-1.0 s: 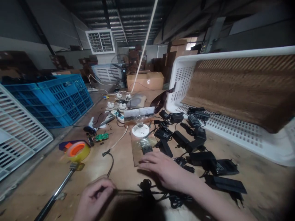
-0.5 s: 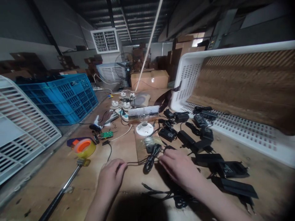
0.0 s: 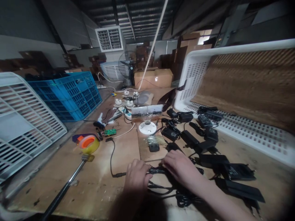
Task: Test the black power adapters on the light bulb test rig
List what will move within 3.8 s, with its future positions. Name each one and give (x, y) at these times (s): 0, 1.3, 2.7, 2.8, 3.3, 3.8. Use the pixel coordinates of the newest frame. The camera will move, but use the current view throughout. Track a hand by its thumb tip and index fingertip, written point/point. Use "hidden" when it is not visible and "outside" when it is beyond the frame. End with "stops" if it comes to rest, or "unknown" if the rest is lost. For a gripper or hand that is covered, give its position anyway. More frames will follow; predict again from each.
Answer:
black power adapter: hidden (183, 142) (159, 155) stops
black test lead cable: (111, 161) (122, 157) (127, 160) stops
left hand: (149, 175)/(151, 170) (136, 179)/(138, 180) (149, 179)/(146, 189) stops
right hand: (164, 164)/(164, 169) (178, 156)/(178, 132) (163, 168)/(155, 143) stops

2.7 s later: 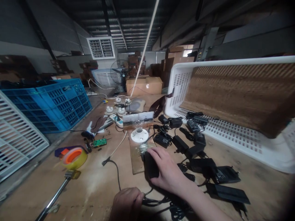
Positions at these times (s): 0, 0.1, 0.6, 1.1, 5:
left hand: (142, 193)/(139, 205) (141, 193)/(138, 205) (140, 193)/(137, 205) (141, 193)/(137, 207) (134, 200)/(136, 193)
right hand: (156, 178)/(147, 151) (156, 177)/(146, 151) (156, 176)/(146, 150) (155, 177)/(146, 151) (176, 189)/(168, 174)

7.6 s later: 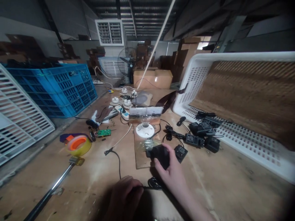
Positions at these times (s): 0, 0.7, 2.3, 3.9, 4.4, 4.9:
black power adapter: (160, 155) (159, 156) (157, 156) (225, 199) stops
black power adapter: (180, 153) (180, 153) (180, 153) (180, 153) (180, 153) (183, 142)
black test lead cable: (119, 163) (120, 162) (122, 164) (128, 163) (126, 163) (122, 156)
left hand: (139, 191)/(139, 187) (143, 193)/(142, 188) (147, 193)/(146, 183) (135, 192)/(135, 188) (138, 194)/(139, 191) (142, 165)/(141, 169)
right hand: (158, 158)/(163, 145) (155, 159)/(160, 147) (155, 161)/(158, 148) (154, 214)/(155, 190) (157, 206)/(149, 196) (194, 145)/(186, 136)

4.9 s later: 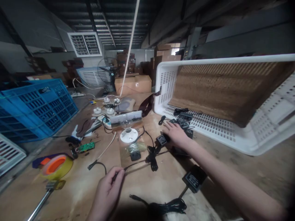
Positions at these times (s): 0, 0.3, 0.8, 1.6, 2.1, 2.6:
black power adapter: (163, 140) (166, 164) (175, 166) (175, 166) (166, 161) (170, 152)
black power adapter: (182, 150) (182, 150) (180, 149) (161, 128) (174, 133) (174, 133)
black test lead cable: (104, 166) (105, 164) (108, 174) (109, 173) (106, 173) (103, 173)
left hand: (124, 171)/(125, 174) (123, 165)/(125, 169) (133, 188)/(135, 191) (133, 193)/(136, 192) unknown
right hand: (172, 140)/(165, 134) (172, 171)/(174, 164) (179, 157)/(176, 146) (162, 131)/(164, 123) (167, 174)/(164, 155) (173, 152)/(172, 146)

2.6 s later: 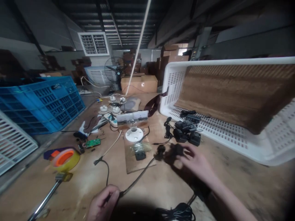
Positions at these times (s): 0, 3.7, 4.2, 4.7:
black power adapter: (176, 153) (202, 165) (202, 165) hidden
black power adapter: (180, 136) (177, 142) (176, 149) (175, 154)
right hand: (179, 154)/(178, 148) (151, 160)/(146, 162) unknown

